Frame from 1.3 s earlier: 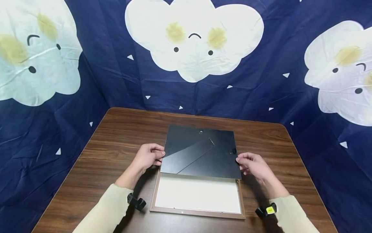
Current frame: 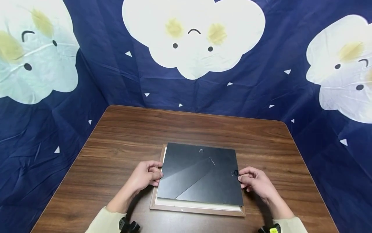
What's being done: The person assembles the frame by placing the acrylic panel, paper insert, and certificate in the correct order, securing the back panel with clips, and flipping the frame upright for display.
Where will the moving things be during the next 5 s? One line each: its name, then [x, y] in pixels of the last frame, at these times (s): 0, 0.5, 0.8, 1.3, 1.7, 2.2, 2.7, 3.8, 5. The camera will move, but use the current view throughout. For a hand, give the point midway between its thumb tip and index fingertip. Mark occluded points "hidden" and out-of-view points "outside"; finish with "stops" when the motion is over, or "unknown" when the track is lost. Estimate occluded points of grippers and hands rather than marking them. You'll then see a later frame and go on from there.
black back panel with stand: [201, 173] [199, 176] [200, 178] [199, 177] [198, 177] [198, 177] [198, 170] [199, 156] [199, 154]
wooden picture frame: [199, 179] [199, 179] [199, 179] [199, 179] [199, 179] [198, 177] [198, 171] [199, 157] [199, 154]
left hand: [158, 171] [157, 175] [158, 176] [158, 174] [155, 170] [155, 169] [155, 163] [158, 149] [159, 147]
right hand: [235, 178] [232, 179] [233, 180] [232, 181] [231, 181] [233, 175] [231, 169] [229, 155] [231, 161]

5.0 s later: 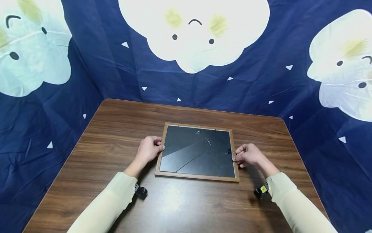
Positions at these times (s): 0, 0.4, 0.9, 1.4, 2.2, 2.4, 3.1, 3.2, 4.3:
left hand: [157, 143] [158, 143] [158, 143] [159, 137] [158, 138] [154, 141] [151, 152] stops
right hand: [230, 158] [229, 158] [229, 160] [227, 166] [223, 145] [222, 140] [217, 134] stops

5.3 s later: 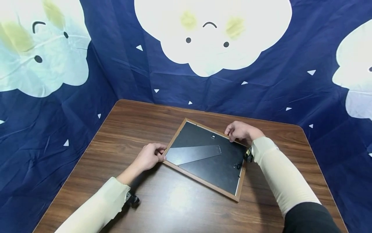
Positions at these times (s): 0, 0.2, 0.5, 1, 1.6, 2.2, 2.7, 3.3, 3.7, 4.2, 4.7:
right hand: [223, 138] [218, 135] [208, 131] [194, 125] [192, 125] [192, 126] [194, 127] [209, 132] [224, 137] [241, 144] [243, 146]

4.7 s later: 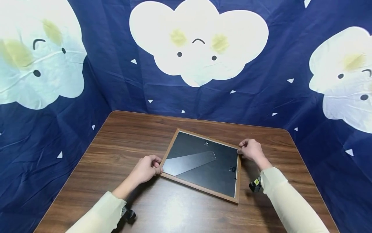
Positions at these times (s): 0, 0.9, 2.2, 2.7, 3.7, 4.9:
left hand: [156, 167] [168, 142] [169, 141] [169, 141] [165, 148] [157, 159]
right hand: [235, 150] [235, 148] [235, 149] [235, 150] [234, 154] [229, 156]

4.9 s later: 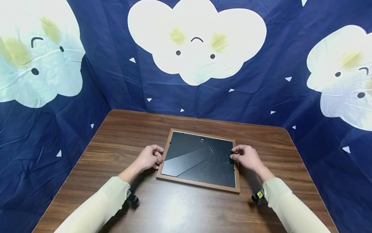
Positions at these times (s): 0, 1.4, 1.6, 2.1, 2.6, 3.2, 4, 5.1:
right hand: [227, 154] [215, 180] [214, 180] [213, 181] [214, 181] [213, 179] [205, 164] [192, 155]

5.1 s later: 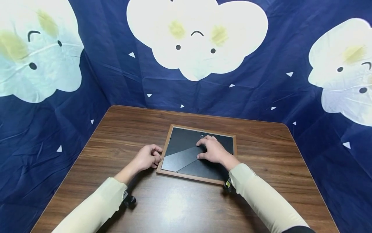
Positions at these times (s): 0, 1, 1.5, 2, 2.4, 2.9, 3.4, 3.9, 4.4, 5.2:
left hand: [155, 156] [156, 156] [156, 157] [155, 157] [155, 157] [155, 157] [157, 155] [159, 154] [159, 155] [166, 161]
right hand: [192, 152] [186, 155] [187, 156] [188, 155] [190, 152] [193, 148] [198, 145] [202, 143] [206, 141] [209, 139]

